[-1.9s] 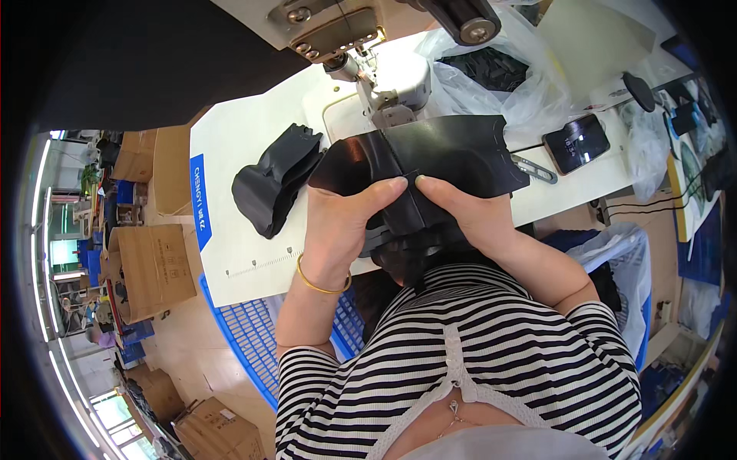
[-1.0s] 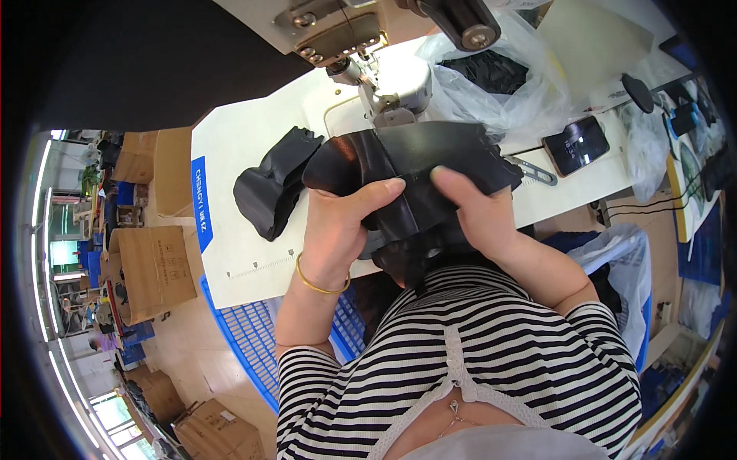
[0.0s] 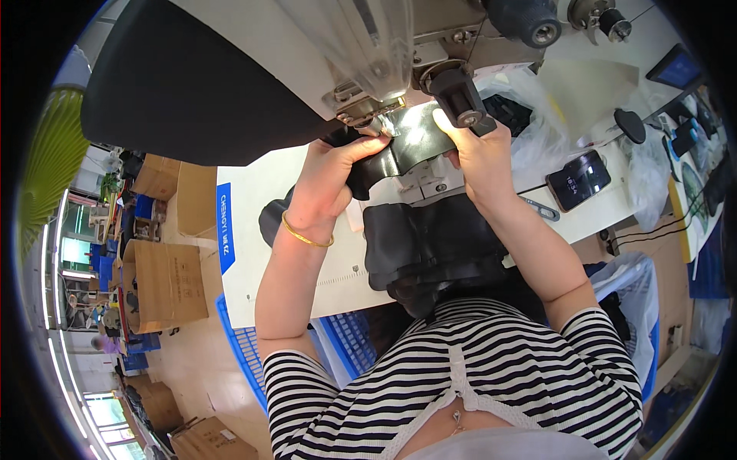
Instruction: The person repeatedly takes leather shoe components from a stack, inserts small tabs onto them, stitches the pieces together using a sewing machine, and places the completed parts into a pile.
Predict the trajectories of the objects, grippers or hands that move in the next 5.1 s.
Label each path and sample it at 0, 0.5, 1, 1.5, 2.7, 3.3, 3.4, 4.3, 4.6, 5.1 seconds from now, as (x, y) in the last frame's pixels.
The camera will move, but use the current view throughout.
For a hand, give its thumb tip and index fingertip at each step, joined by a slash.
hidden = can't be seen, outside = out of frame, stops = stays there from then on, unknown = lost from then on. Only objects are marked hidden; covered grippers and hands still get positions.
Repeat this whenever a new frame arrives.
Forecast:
black leather shoe upper: (403, 140) (405, 139) (404, 140) (405, 139) (400, 138) (399, 196) (399, 197) (294, 211) stops
left hand: (379, 140)/(376, 128) (378, 140)/(376, 125) (378, 140)/(376, 124) (376, 140)/(376, 125) (371, 133)/(373, 123) (365, 204)/(359, 187) (362, 204)/(356, 187) (267, 226)/(250, 222) (387, 219)/(364, 212) (395, 216)/(376, 204)
right hand: (441, 115)/(435, 116) (442, 116)/(435, 117) (443, 114)/(436, 114) (443, 114)/(437, 116) (441, 112)/(437, 113) (439, 181)/(438, 190) (437, 181)/(436, 190) (488, 118)/(492, 114) (489, 110)/(493, 105) (497, 110)/(497, 103)

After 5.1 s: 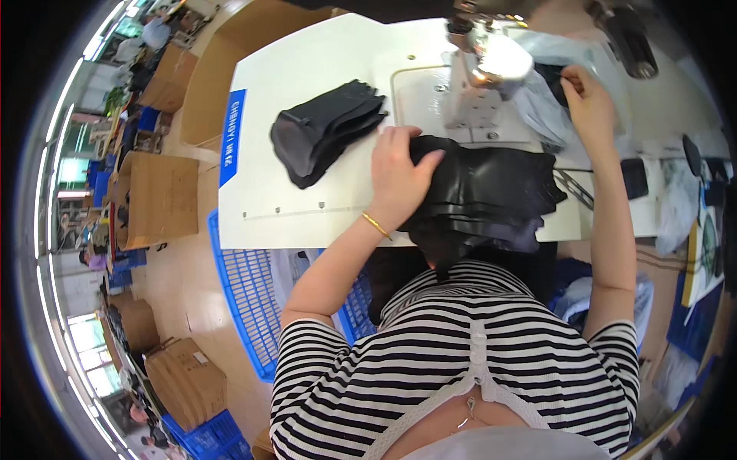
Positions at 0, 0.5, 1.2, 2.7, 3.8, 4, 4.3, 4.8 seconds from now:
black leather shoe upper: (478, 177) (467, 183) (478, 177) (515, 186) (515, 134) (513, 89) (511, 68) (511, 68)
small black tab: hidden (467, 180) (460, 173) (496, 192) (482, 135) (478, 92) hidden hidden
left hand: (435, 152)/(416, 134) (411, 141)/(413, 138) (454, 176)/(446, 157) (488, 192)/(478, 167) (474, 137)/(466, 108) (466, 92)/(461, 69) (455, 60)/(457, 50) (452, 60)/(452, 51)
right hand: (566, 81)/(567, 75) (479, 181)/(472, 175) (488, 218)/(493, 217) (503, 201)/(509, 184) (558, 126)/(545, 122) (553, 84)/(538, 90) (543, 53)/(530, 60) (543, 55)/(527, 58)

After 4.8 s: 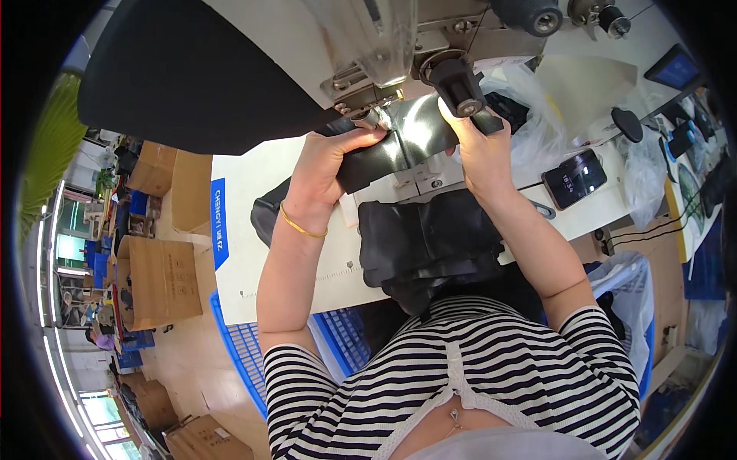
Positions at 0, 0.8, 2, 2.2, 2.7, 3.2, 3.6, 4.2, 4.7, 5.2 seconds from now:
black leather shoe upper: (403, 136) (405, 129) (425, 204) (425, 206) (425, 207) (426, 209) (414, 198) (399, 135) stops
small black tab: hidden hidden (424, 209) (423, 212) (422, 214) (424, 217) (404, 204) hidden hidden hidden
left hand: (374, 133)/(373, 124) (368, 123)/(376, 120) (414, 217)/(407, 191) (416, 221)/(407, 194) (415, 220)/(405, 193) (418, 224)/(407, 195) (398, 207)/(387, 179) (376, 130)/(375, 121) stops
right hand: (447, 101)/(437, 108) (441, 97)/(435, 100) (437, 217)/(433, 193) (436, 221)/(432, 198) (433, 222)/(430, 199) (437, 223)/(435, 200) (459, 194)/(455, 182) (447, 113)/(439, 113) stops

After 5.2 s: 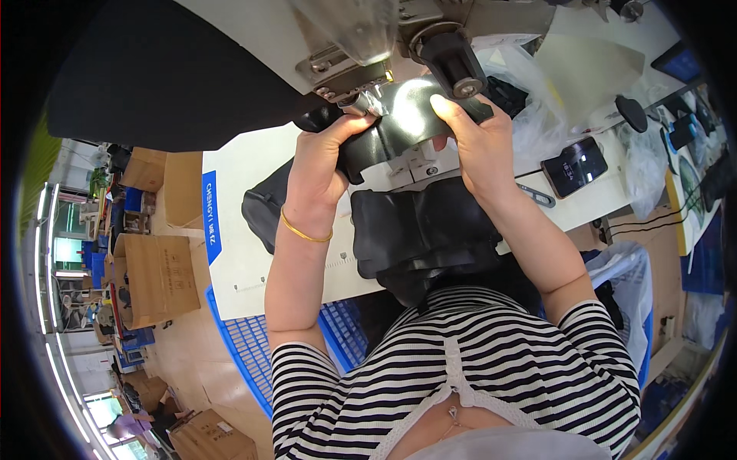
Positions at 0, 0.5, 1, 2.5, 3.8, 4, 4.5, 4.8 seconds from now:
black leather shoe upper: (391, 118) (394, 120) (381, 127) (282, 197) stops
black leather shoe upper: (421, 220) (421, 220) (421, 220) (411, 224) (412, 218) (398, 221) (419, 226) (431, 224)
left hand: (364, 115)/(363, 110) (332, 111)/(346, 100) (302, 136)/(296, 126) (395, 206)/(370, 198) (409, 230)/(407, 224) (411, 229)/(410, 229) (415, 233)/(407, 214) (422, 235)/(407, 213)
right hand: (440, 98)/(432, 98) (440, 98)/(434, 99) (461, 85)/(450, 87) (487, 98)/(488, 92) (429, 224)/(433, 227) (434, 224)/(439, 227) (460, 224)/(447, 199) (446, 231)/(446, 209)

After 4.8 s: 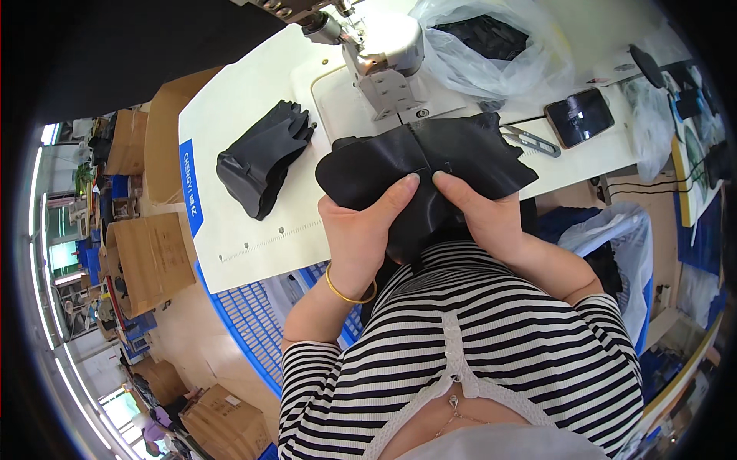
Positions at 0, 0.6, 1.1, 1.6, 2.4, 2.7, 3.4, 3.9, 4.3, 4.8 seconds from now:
black leather shoe upper: (424, 167) (432, 164) (440, 163) (437, 165) (437, 165) (439, 161) (433, 159) (395, 107) (371, 43) (370, 40)
small black tab: (424, 174) (425, 174) (423, 176) (422, 173) (425, 173) (427, 170) (415, 166) (385, 124) hidden hidden
left hand: (413, 182)/(394, 158) (417, 182)/(400, 155) (418, 184)/(396, 155) (414, 179)/(395, 151) (413, 178)/(397, 153) (416, 176)/(400, 150) (409, 173)/(392, 143) (377, 133)/(363, 105) (346, 62)/(343, 49) (343, 55)/(343, 44)
right hand: (442, 177)/(441, 153) (437, 180)/(437, 161) (435, 186)/(436, 160) (445, 174)/(440, 155) (439, 178)/(438, 154) (440, 172)/(441, 148) (463, 161)/(451, 154) (450, 103)/(446, 94) (419, 33)/(416, 34) (421, 22)/(410, 32)

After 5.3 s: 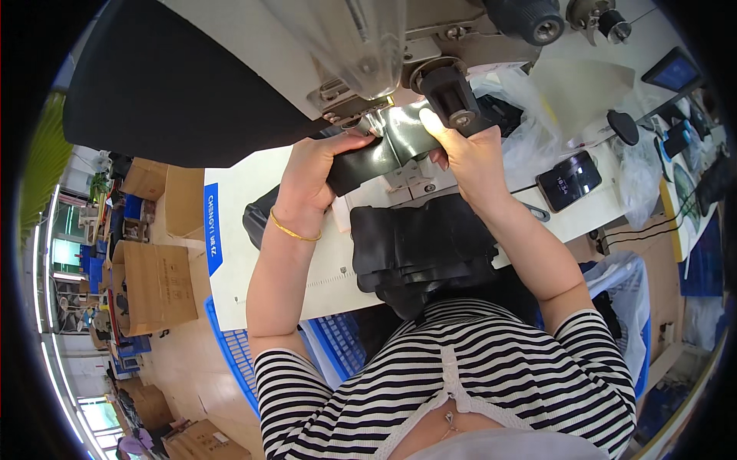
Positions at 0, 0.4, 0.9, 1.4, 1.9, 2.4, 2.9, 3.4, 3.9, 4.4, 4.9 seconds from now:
black leather shoe upper: (391, 140) (393, 142) (406, 170) (419, 195) (416, 200) (415, 207) (412, 204) (390, 147) (391, 139) stops
small black tab: hidden hidden (387, 179) (414, 203) (411, 207) (412, 210) (409, 210) (385, 148) hidden hidden hidden
left hand: (363, 138)/(365, 129) (347, 139)/(356, 127) (372, 184)/(376, 164) (400, 212)/(400, 185) (402, 215)/(389, 186) (400, 215)/(389, 188) (398, 213)/(384, 186) (373, 155)/(365, 139) (369, 135)/(368, 128) (369, 135)/(366, 129) (356, 134)/(364, 128)
right hand: (425, 120)/(423, 121) (424, 118)/(424, 116) (434, 172)/(434, 153) (430, 210)/(429, 183) (427, 216)/(426, 189) (425, 215)/(422, 197) (431, 210)/(427, 191) (433, 132)/(428, 134) (433, 115)/(424, 124) stops

